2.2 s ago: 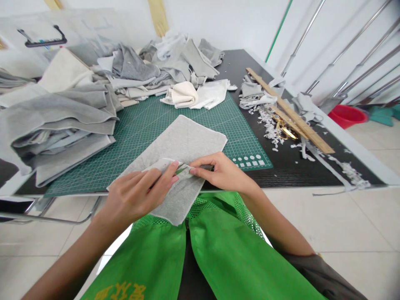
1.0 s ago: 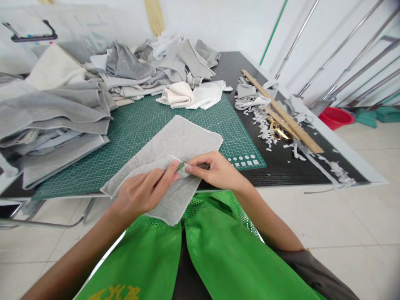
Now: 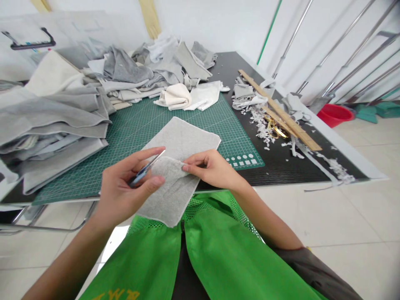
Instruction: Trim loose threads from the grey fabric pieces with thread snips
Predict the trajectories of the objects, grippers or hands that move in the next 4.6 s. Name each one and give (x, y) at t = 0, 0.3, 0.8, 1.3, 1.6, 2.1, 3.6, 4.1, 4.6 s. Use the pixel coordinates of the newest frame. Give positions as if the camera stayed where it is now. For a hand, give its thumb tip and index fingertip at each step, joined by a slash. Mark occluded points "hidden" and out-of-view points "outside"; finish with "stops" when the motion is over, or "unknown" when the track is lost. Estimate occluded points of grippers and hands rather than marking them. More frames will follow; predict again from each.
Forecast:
blue thread snips: (146, 168) (164, 167) (165, 167) (164, 167) (156, 176) (157, 176) (160, 174) (180, 121) (262, 99)
left hand: (164, 175)/(164, 148) (176, 172)/(178, 164) (177, 171)/(179, 164) (171, 171)/(173, 167) (163, 182)/(169, 159) (164, 181)/(175, 166) (162, 178)/(172, 167) (188, 123)/(191, 116) (268, 104)/(262, 100)
right hand: (181, 169)/(178, 171) (181, 173)/(176, 173) (182, 175)/(177, 174) (176, 175)/(174, 176) (177, 175)/(176, 176) (175, 178)/(177, 177) (175, 179)/(179, 175) (175, 179)/(179, 175) (178, 176)/(180, 176)

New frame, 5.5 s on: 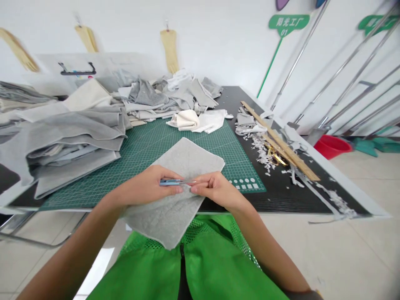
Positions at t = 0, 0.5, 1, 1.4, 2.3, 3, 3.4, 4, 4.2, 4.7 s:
blue thread snips: (176, 182) (168, 180) (155, 175) (152, 180) (180, 191) (181, 189) (180, 187) (180, 187) (181, 187) (183, 186)
left hand: (184, 190)/(185, 187) (174, 186)/(166, 193) (158, 179)/(157, 182) (163, 187)/(173, 172) (175, 200)/(184, 183) (174, 198)/(186, 183) (171, 196)/(184, 182) (170, 196)/(185, 184) (170, 196)/(183, 183) (175, 194)/(186, 182)
right hand: (189, 193)/(183, 187) (193, 190)/(191, 191) (191, 188)/(188, 190) (190, 186)/(188, 187) stops

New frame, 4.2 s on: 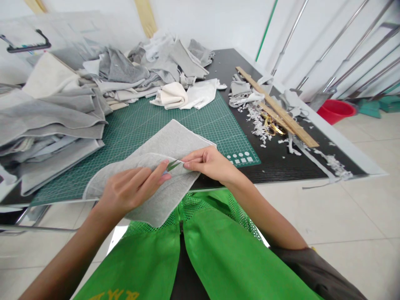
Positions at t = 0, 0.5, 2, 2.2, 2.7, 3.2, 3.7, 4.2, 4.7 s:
blue thread snips: (168, 168) (171, 167) (173, 167) (172, 168) (164, 162) (175, 168) (174, 167) (176, 166) (177, 166)
left hand: (160, 178)/(169, 164) (165, 176)/(172, 162) (171, 173)/(170, 158) (170, 173)/(172, 159) (163, 169)/(165, 152) (170, 175)/(174, 161) (169, 175)/(175, 161) (171, 174)/(176, 161) (174, 173)/(176, 159)
right hand: (182, 167)/(177, 164) (182, 167)/(177, 164) (182, 167)/(177, 163) (183, 169)/(176, 163) (191, 165)/(187, 170) (187, 165)/(181, 168) (186, 165)/(182, 170) (185, 165)/(180, 168) (185, 165)/(184, 172)

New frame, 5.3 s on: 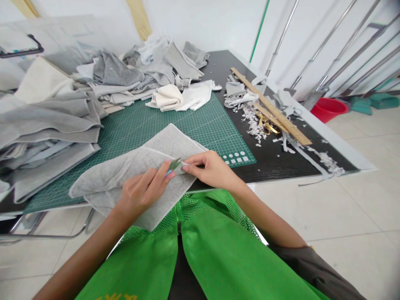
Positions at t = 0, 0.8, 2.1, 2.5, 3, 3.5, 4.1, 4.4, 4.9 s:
grey hemmed fabric piece: (149, 175) (144, 177) (144, 178) (144, 178) (143, 178) (142, 178) (141, 177) (141, 178) (138, 180)
blue thread snips: (171, 167) (147, 167) (175, 169) (176, 168) (177, 168) (179, 167) (181, 164) (176, 163) (132, 155)
left hand: (169, 174)/(169, 162) (155, 168)/(153, 151) (172, 177)/(174, 164) (173, 175)/(177, 161) (174, 175)/(175, 161) (179, 174)/(177, 160) (178, 172)/(180, 159) (174, 170)/(173, 158) (143, 156)/(140, 142)
right hand: (182, 169)/(178, 172) (189, 161)/(185, 163) (187, 166)/(186, 164) (186, 167)/(185, 165) (186, 167)/(184, 165) (185, 168)/(184, 167) (187, 167)/(185, 166) (188, 167)/(186, 168) (187, 167)/(187, 169)

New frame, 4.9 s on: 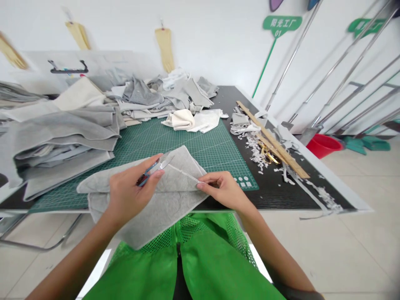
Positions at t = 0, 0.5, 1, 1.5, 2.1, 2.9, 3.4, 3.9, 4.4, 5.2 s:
grey hemmed fabric piece: (150, 193) (141, 198) (143, 196) (145, 193) (144, 191) (146, 191) (146, 191) (142, 192) (145, 193) (141, 194)
blue thread snips: (152, 169) (163, 182) (173, 187) (189, 189) (191, 187) (192, 185) (183, 180) (184, 178) (183, 176) (159, 169)
left hand: (161, 171)/(160, 158) (164, 175)/(171, 171) (178, 195)/(185, 178) (186, 195)/(190, 183) (184, 191)/(193, 182) (188, 189)/(193, 180) (185, 185)/(188, 173) (186, 183)/(186, 171) (186, 181)/(185, 170) (170, 165)/(169, 157)
right hand: (196, 186)/(195, 187) (194, 189)/(193, 187) (195, 189)/(191, 185) (197, 191)/(192, 185) (198, 191)/(193, 183) (197, 190)/(193, 181) (196, 193)/(192, 184) (192, 188)/(190, 183) (219, 164)/(217, 166) (209, 158)/(206, 153)

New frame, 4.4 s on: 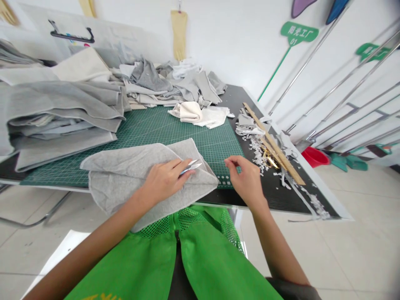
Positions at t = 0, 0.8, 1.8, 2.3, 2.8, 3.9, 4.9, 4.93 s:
blue thread snips: (189, 167) (168, 157) (175, 170) (178, 169) (182, 169) (175, 169) (161, 158) (160, 156)
left hand: (192, 173)/(191, 162) (180, 154)/(179, 147) (180, 174)/(187, 162) (181, 176)/(187, 162) (180, 174)/(185, 165) (180, 176)/(186, 164) (170, 159)/(176, 156) (168, 157)/(174, 154)
right hand: (227, 161)/(224, 163) (220, 153)/(216, 148) (185, 176)/(185, 182) (187, 176)/(187, 182) (188, 174)/(193, 184) (187, 176)/(185, 178) stops

